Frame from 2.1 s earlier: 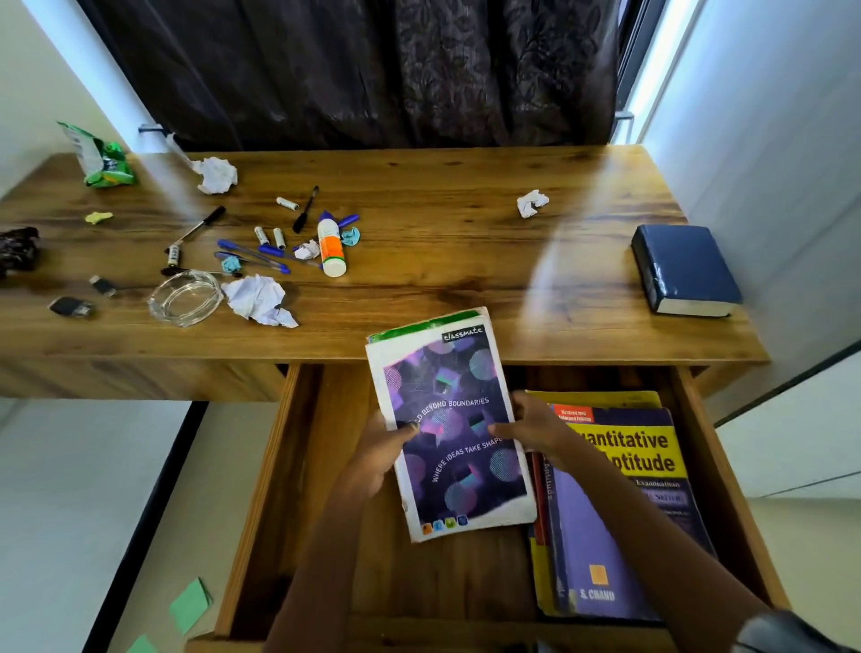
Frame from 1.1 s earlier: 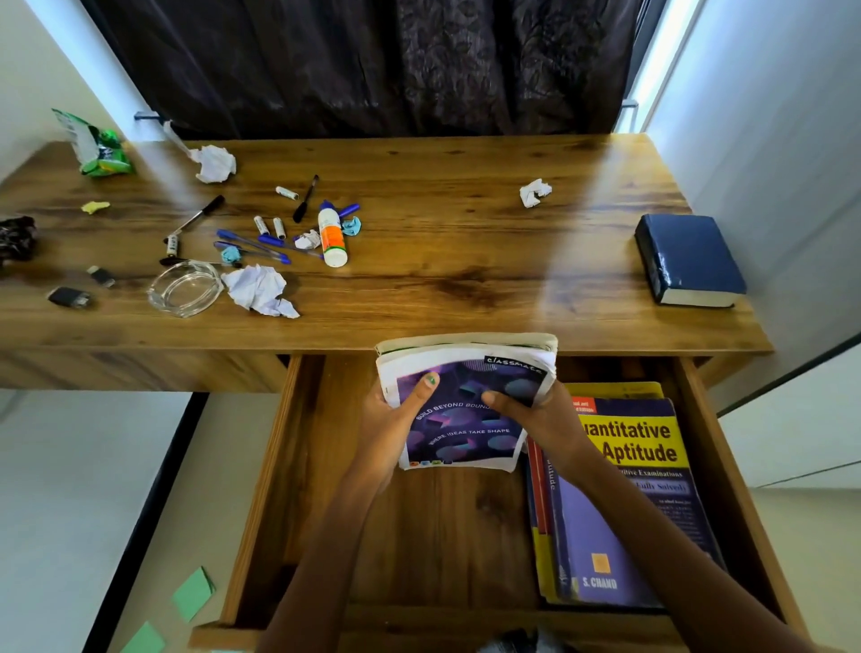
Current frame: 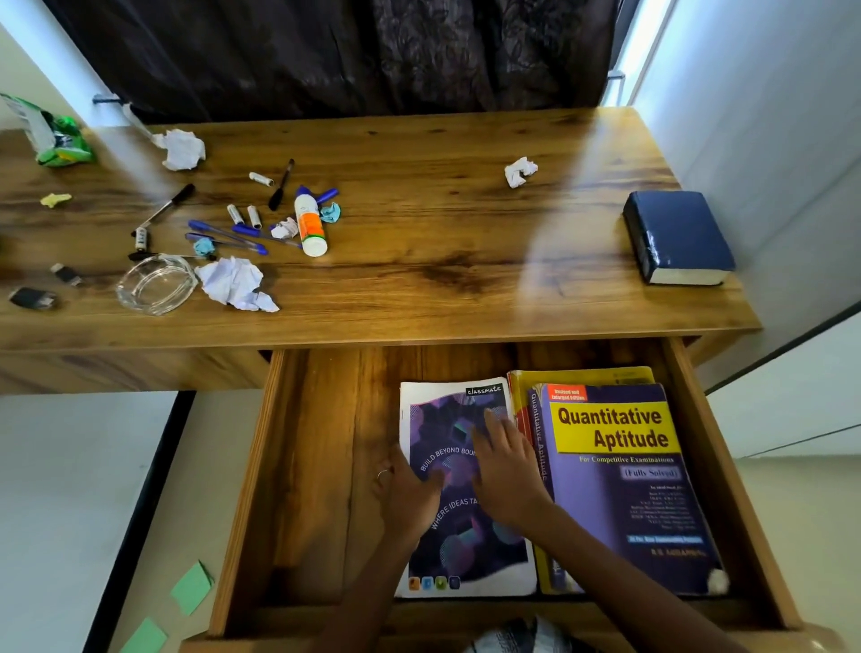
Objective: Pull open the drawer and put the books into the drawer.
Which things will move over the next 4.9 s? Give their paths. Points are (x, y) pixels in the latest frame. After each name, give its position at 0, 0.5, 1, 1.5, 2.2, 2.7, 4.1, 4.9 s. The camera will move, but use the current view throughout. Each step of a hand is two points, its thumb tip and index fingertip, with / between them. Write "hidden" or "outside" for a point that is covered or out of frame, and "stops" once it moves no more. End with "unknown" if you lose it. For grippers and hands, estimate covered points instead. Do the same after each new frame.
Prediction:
purple and white notebook stack: (463, 487) (463, 485) (460, 460) stops
thick dark blue book: (677, 236) (677, 236) (677, 236) (667, 247) (531, 372) (489, 511) (499, 508) (499, 508)
left hand: (441, 464)/(409, 463) (448, 457)/(394, 434) (539, 426)/(503, 393) (534, 436)/(510, 427) (523, 367)/(512, 361) (480, 492)/(471, 472) (378, 536)/(365, 490) (315, 548)/(300, 499)
right hand: (467, 469)/(471, 415) (504, 435)/(503, 400) (640, 269)/(707, 235) (632, 287)/(703, 244) (505, 441)/(565, 365) (488, 480)/(495, 454) (427, 575)/(436, 502) (411, 553)/(427, 503)

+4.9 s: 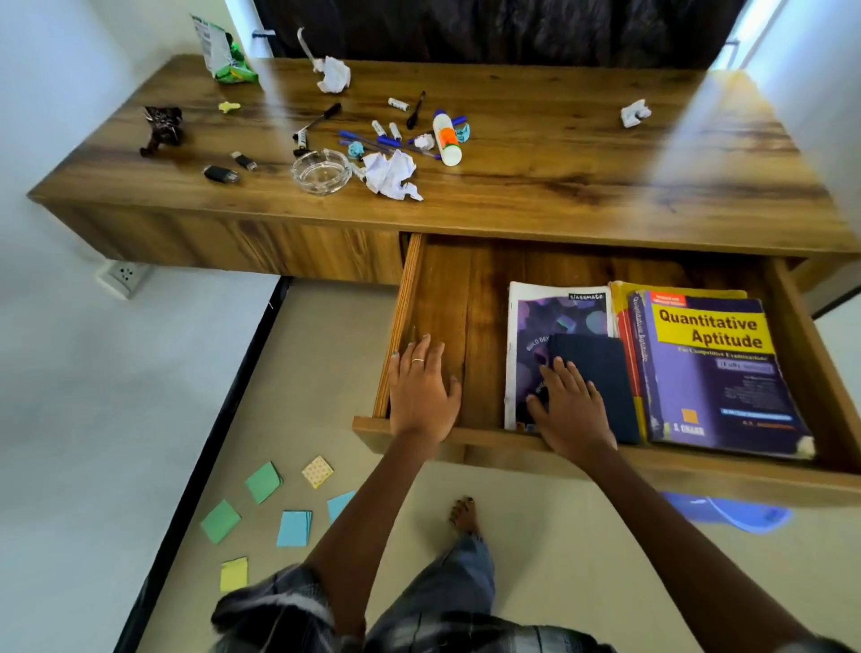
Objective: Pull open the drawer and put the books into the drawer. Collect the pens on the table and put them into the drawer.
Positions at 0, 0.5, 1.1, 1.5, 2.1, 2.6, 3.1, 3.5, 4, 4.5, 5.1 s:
white and orange glue bottle: (447, 137) (447, 137) (447, 137) (447, 137) (447, 137) (447, 137) (446, 125) (464, 99) stops
blue ballpoint pen: (448, 126) (448, 126) (448, 126) (448, 126) (448, 126) (448, 126) (448, 126) (448, 126) (448, 126) (412, 126) (367, 125)
left hand: (455, 370)/(441, 337) (467, 402)/(460, 376) (407, 292)/(410, 251) (405, 282)/(410, 254) (427, 216)/(439, 193) (391, 113)/(410, 81) (372, 102)/(392, 99) (372, 89)/(383, 85) (357, 93)/(368, 79) (352, 91)/(363, 78) (358, 56)/(384, 79)
right hand: (530, 390)/(543, 359) (529, 407)/(538, 380) (411, 282)/(423, 268) (403, 279)/(413, 260) (431, 236)/(428, 214) (419, 118)/(421, 111) (442, 134)/(464, 116) (455, 116)/(474, 102) (458, 103)/(470, 99) (435, 118)/(452, 99) (352, 91)/(349, 74)

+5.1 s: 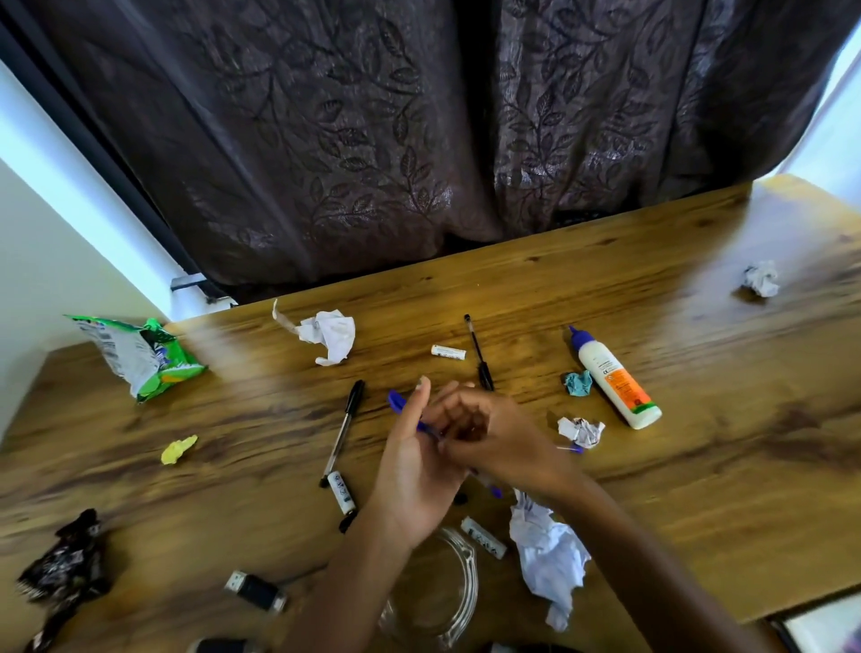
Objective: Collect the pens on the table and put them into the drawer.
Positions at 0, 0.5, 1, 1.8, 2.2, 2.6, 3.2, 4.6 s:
blue ballpoint pen: (441, 442) (409, 475) (417, 486) (414, 477) (399, 480) (403, 473) (376, 474) (379, 497)
blue ballpoint pen: (510, 442) (507, 441) (495, 424) (414, 466) (398, 468) (404, 463) (377, 466) (378, 486)
black ballpoint pen: (479, 353) (479, 353) (479, 353) (479, 356) (486, 370) (430, 374) (383, 459) (383, 473)
blue ballpoint pen: (464, 457) (464, 457) (464, 457) (464, 457) (464, 457) (464, 457) (456, 453) (383, 450)
dark blue ballpoint pen: (458, 470) (458, 470) (458, 470) (458, 470) (458, 470) (458, 470) (458, 470) (392, 463)
left hand: (431, 384)/(469, 387) (404, 410)/(422, 389) (407, 429)/(431, 403) (409, 420)/(436, 387) (392, 424)/(416, 392) (392, 415)/(418, 389) (361, 420)/(378, 390) (363, 438)/(387, 408)
right hand: (442, 447)/(426, 420) (524, 435)/(508, 421) (510, 429)/(496, 409) (485, 345)/(464, 346) (490, 363)/(476, 357) (426, 376)/(423, 372) (456, 426)/(447, 422) (378, 455)/(363, 443)

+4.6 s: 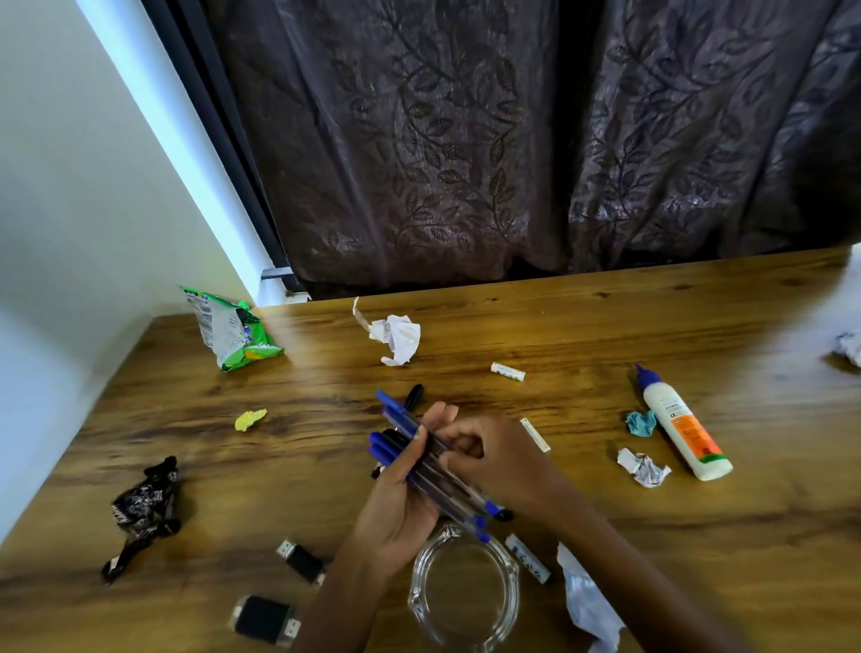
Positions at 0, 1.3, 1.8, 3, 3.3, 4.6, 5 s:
blue ballpoint pen: (429, 494) (324, 498) (326, 498) (330, 533) (305, 561) outside outside
blue ballpoint pen: (430, 483) (325, 491) (329, 491) (331, 523) (303, 548) outside outside
black ballpoint pen: (433, 474) (327, 481) (331, 480) (335, 515) (309, 538) outside outside
blue ballpoint pen: (439, 450) (328, 458) (331, 456) (334, 494) (306, 519) outside outside
dark blue ballpoint pen: (447, 463) (326, 469) (329, 468) (332, 505) (304, 530) outside outside
black ballpoint pen: hidden (431, 506) (437, 478) (336, 481) (312, 504) outside outside
black ballpoint pen: (406, 411) (406, 411) (406, 411) (396, 431) (388, 443) outside outside
left hand: (425, 433)/(449, 409) (313, 452)/(328, 411) (317, 442)/(328, 413) (322, 469)/(329, 440) (291, 489)/(304, 455) outside/(560, 633) outside
right hand: (437, 451)/(424, 437) (438, 497)/(437, 500) (452, 465)/(438, 463) (392, 408)/(409, 396) (374, 415)/(379, 377) (542, 652)/(539, 629) outside

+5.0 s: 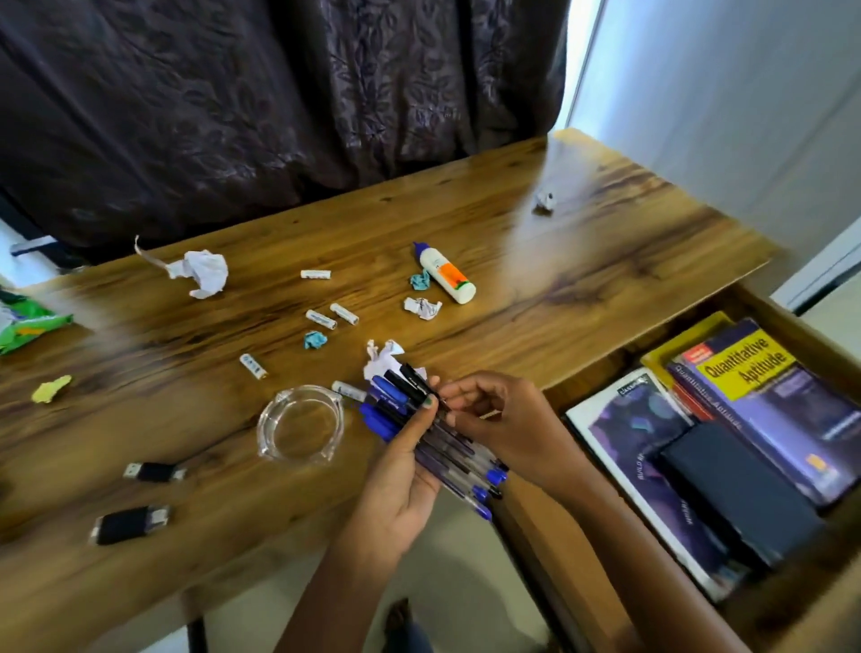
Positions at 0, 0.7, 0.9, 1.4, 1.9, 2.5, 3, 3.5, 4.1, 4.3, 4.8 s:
blue ballpoint pen: (429, 469) (737, 592) (717, 609) (669, 602) (654, 591) (644, 592) hidden hidden hidden (630, 621) (630, 621)
blue ballpoint pen: (428, 456) (731, 579) (712, 597) (666, 595) (651, 585) (640, 584) hidden hidden hidden (636, 606) (636, 606)
black ballpoint pen: (433, 451) (727, 570) (709, 589) (669, 596) (655, 586) (647, 588) hidden hidden hidden (643, 597) (643, 597)
blue ballpoint pen: (439, 431) (719, 557) (699, 578) (652, 586) (639, 577) (631, 580) hidden hidden hidden (628, 597) (628, 597)
dark blue ballpoint pen: (436, 442) (687, 555) (672, 578) hidden hidden hidden hidden hidden hidden hidden hidden
black ballpoint pen: (445, 427) (723, 549) (705, 574) (666, 589) (654, 584) (646, 581) (643, 582) (642, 581) (641, 588) stops
black ballpoint pen: (449, 417) (693, 531) (678, 558) (639, 572) (629, 573) (630, 565) (627, 572) (627, 573) (617, 576) stops
left hand: (437, 404)/(443, 380) (683, 518)/(697, 515) (663, 540)/(677, 541) (615, 559)/(611, 551) (604, 569)/(553, 531) (594, 569)/(553, 511) (593, 560)/(561, 498) (575, 533)/(564, 501) (562, 522)/(553, 480) (550, 521)/(526, 481) (539, 527)/(496, 506)
right hand: (445, 415)/(436, 397) (665, 489)/(667, 515) (655, 522)/(659, 549) (636, 547)/(626, 565) (631, 582)/(611, 545) (641, 561)/(618, 521) (630, 562)/(603, 518) (628, 559)/(589, 513) (637, 561)/(598, 510) (639, 550)/(606, 519) (631, 564)/(603, 531)

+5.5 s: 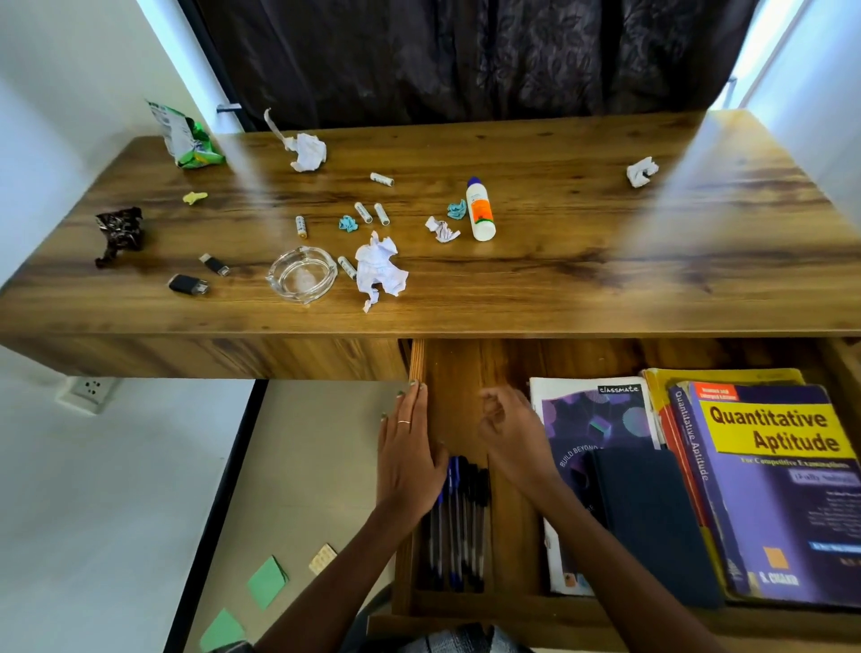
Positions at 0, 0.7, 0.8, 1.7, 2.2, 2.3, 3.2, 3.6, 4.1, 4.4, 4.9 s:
white and orange glue bottle: (480, 210) (471, 199) (473, 200) (511, 321) (526, 485) (522, 493) (528, 510) (528, 510) (528, 510) hidden hidden
wooden drawer: (639, 482) (639, 482) (639, 482) (639, 482) (639, 482) (639, 482) (636, 476) (633, 466) (631, 407) (626, 390) (614, 376)
left hand: (440, 434)/(420, 382) (441, 403)/(426, 357) (442, 404)/(427, 357) (454, 412)/(465, 382) (531, 481)/(517, 445) (530, 506)/(521, 465) (581, 620)/(576, 556) (573, 596)/(573, 528) (551, 501)/(550, 437) (548, 403)/(536, 349) (519, 350)/(519, 309)
right hand: (482, 415)/(477, 390) (461, 227)/(479, 196) (463, 230)/(477, 196) (526, 334)/(532, 312) (521, 509)/(530, 488) (523, 523)/(524, 493) (556, 595)/(567, 568) (549, 568)/(565, 535) (535, 477)/(543, 444) (521, 414)/(535, 356) (526, 343)/(547, 304)

